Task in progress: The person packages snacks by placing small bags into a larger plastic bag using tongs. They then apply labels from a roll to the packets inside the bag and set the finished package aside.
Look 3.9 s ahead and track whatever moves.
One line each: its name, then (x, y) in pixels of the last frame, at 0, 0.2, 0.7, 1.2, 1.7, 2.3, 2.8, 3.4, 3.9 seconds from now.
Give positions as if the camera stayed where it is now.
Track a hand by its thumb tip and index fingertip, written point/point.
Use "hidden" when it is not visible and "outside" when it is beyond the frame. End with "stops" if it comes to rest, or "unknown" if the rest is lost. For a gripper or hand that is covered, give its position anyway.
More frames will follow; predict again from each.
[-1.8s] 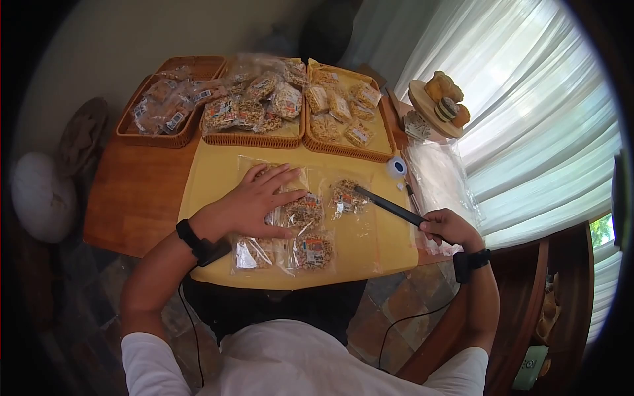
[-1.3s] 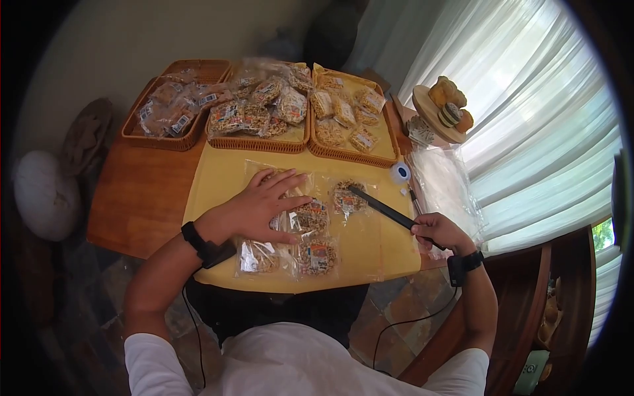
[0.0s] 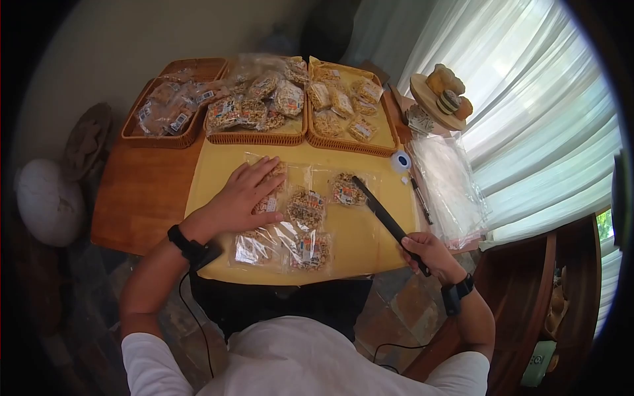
black tongs: (388, 222) (383, 221) (390, 228) (383, 221) (391, 234) (374, 232) (393, 231) (377, 242) (373, 247)
round mixed-grain snack packet: (348, 189) (344, 188) (348, 198) (342, 187) (345, 192) (330, 182) (339, 190) (332, 187) (332, 187)
right hand: (403, 238)/(401, 252) (396, 239)/(394, 252) (407, 246)/(411, 259) (396, 241)/(393, 255) (411, 252)/(412, 263) (390, 251)/(395, 264) (414, 246)/(420, 258) (407, 256)/(409, 261) (403, 257)/(408, 262)

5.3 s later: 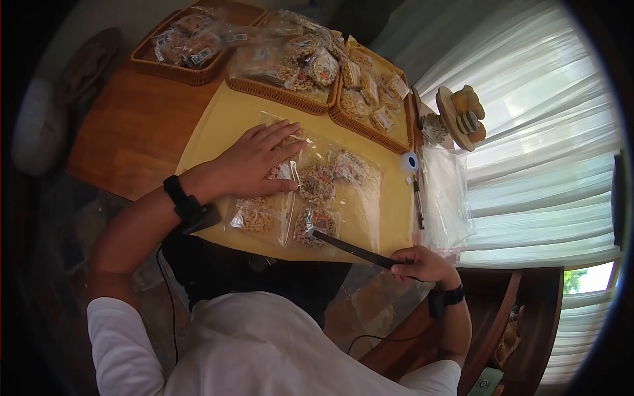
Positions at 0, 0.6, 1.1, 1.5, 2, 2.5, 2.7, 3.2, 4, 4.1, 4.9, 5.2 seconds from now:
black tongs: (363, 253) (373, 218) (371, 218) (380, 206) (377, 221) (371, 223) (371, 230) (377, 228) (370, 211) (374, 208) (409, 220) (418, 218)
round mixed-grain snack packet: (349, 167) (349, 167) (349, 167) (349, 167) (349, 167) (354, 172) (357, 175) (357, 174) (359, 170) (360, 171) (361, 177) (361, 177)
right hand: (391, 269)/(391, 274) (395, 234)/(392, 244) (394, 234)/(400, 243) (406, 226)/(407, 229) (404, 242)/(405, 246) (400, 241)/(401, 244) (400, 245)/(400, 250) (408, 239)/(404, 246) (396, 229)/(400, 237) (399, 224)/(402, 230) (431, 237)/(430, 248) (436, 234)/(434, 244)

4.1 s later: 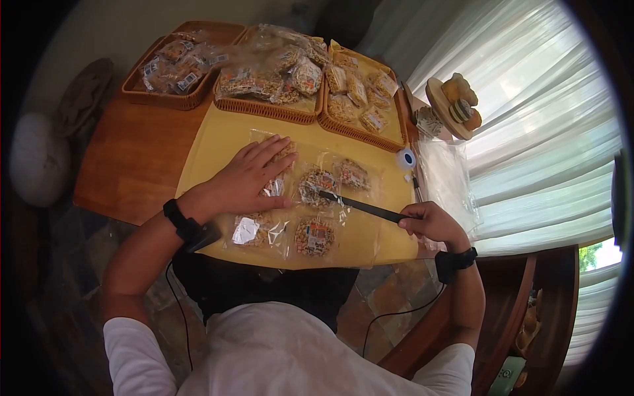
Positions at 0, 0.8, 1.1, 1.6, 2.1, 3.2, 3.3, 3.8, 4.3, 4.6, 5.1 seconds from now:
black tongs: (372, 210) (410, 218) (420, 215) (399, 209) (387, 221) (388, 216) (384, 214) (387, 211) (378, 199) (363, 198) (376, 202)
round mixed-grain snack packet: (354, 175) (356, 181) (356, 181) (356, 179) (352, 185) (330, 174) (328, 171) (323, 166) (319, 163) stops
right hand: (400, 223)/(404, 229) (434, 233)/(434, 244) (439, 229)/(438, 240) (416, 223)/(415, 232) (406, 237)/(402, 249) (409, 231)/(408, 241) (406, 231)/(406, 241) (409, 231)/(409, 232) (397, 216)/(400, 209) (386, 214)/(386, 206) (406, 219)/(406, 212)

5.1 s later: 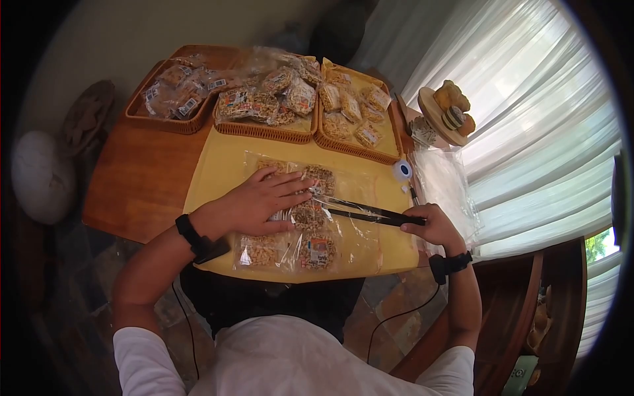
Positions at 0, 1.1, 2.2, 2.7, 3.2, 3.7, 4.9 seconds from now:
black tongs: (374, 215) (404, 230) (285, 106) (270, 83) (272, 87) (398, 163) (415, 266)
large clear plastic bag: (309, 218) (317, 210) (298, 215) (293, 214) (289, 213) (305, 213) (322, 221)
brown snack packet with barcode: (224, 81) (224, 81) (224, 81) (218, 83) (219, 84) (334, 122) (382, 237)
left hand: (290, 229)/(308, 196) (316, 278)/(340, 246) (252, 216)/(259, 169) unknown
right hand: (403, 229)/(404, 222) (427, 246)/(428, 244) (303, 111)/(310, 134) (285, 83)/(300, 95) (285, 88)/(295, 99) (420, 181)/(422, 194) (433, 284)/(435, 292)

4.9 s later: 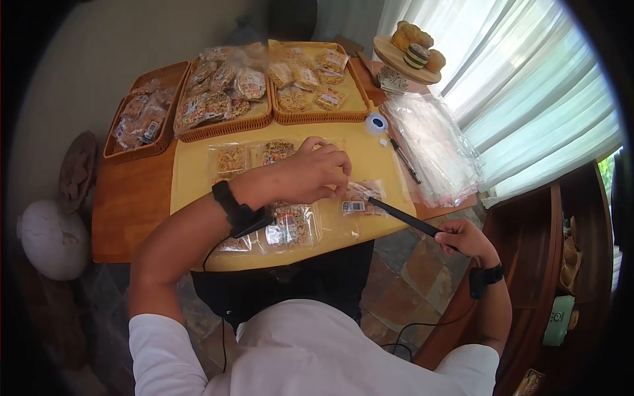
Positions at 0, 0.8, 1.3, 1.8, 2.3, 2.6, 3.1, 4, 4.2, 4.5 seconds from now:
black tongs: (411, 221) (386, 242) (383, 239) (419, 199) (178, 96) (181, 90) (182, 81) (144, 87) (153, 95) (147, 105)
large clear plastic bag: (289, 196) (282, 199) (281, 198) (271, 193) (246, 195) (254, 200) (253, 196) (248, 196) stops
brown snack packet with barcode: (363, 198) (330, 227) (325, 225) (318, 222) stops
left hand: (328, 196)/(331, 196) (256, 227)/(264, 170) (241, 246)/(237, 186) (242, 242)/(232, 185) (235, 241)/(225, 185) (240, 243)/(232, 190) (240, 242)/(232, 189) unknown
right hand: (435, 237)/(441, 245) (412, 252)/(418, 258) (414, 247)/(419, 251) (454, 208)/(458, 216) (193, 93)/(212, 85) (194, 78)/(210, 77) (190, 73)/(210, 79) (148, 80)/(178, 74) (154, 90)/(182, 91) (143, 102)/(162, 108)

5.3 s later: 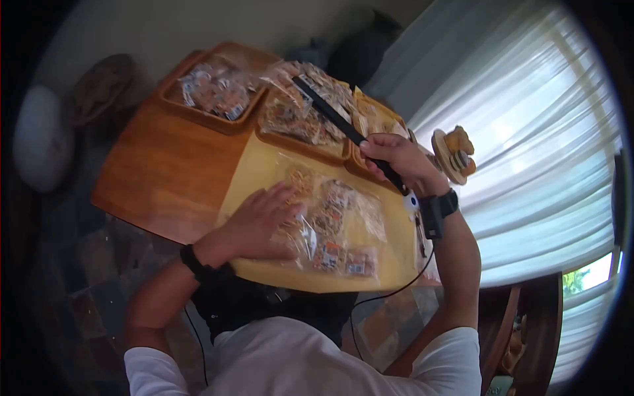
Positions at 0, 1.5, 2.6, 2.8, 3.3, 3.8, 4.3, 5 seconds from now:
black tongs: (347, 129) (404, 231) (404, 221) (400, 206) (256, 64) (254, 58) (307, 83) (425, 262)
large clear plastic bag: (327, 218) hidden (333, 223) (323, 222) (319, 219) (312, 220) (321, 224) (331, 224)
brown snack packet with barcode: (285, 78) (360, 220) (363, 227) stops
brown snack packet with pink label: hidden hidden hidden hidden (218, 60) (220, 53) (266, 62) (404, 228)
right hand: (360, 144)/(367, 160) (421, 246)/(424, 249) (424, 239)/(427, 246) (423, 220)/(427, 230) (273, 75)/(284, 70) (268, 66)/(271, 63) (319, 97)/(329, 104) (436, 275)/(434, 283)

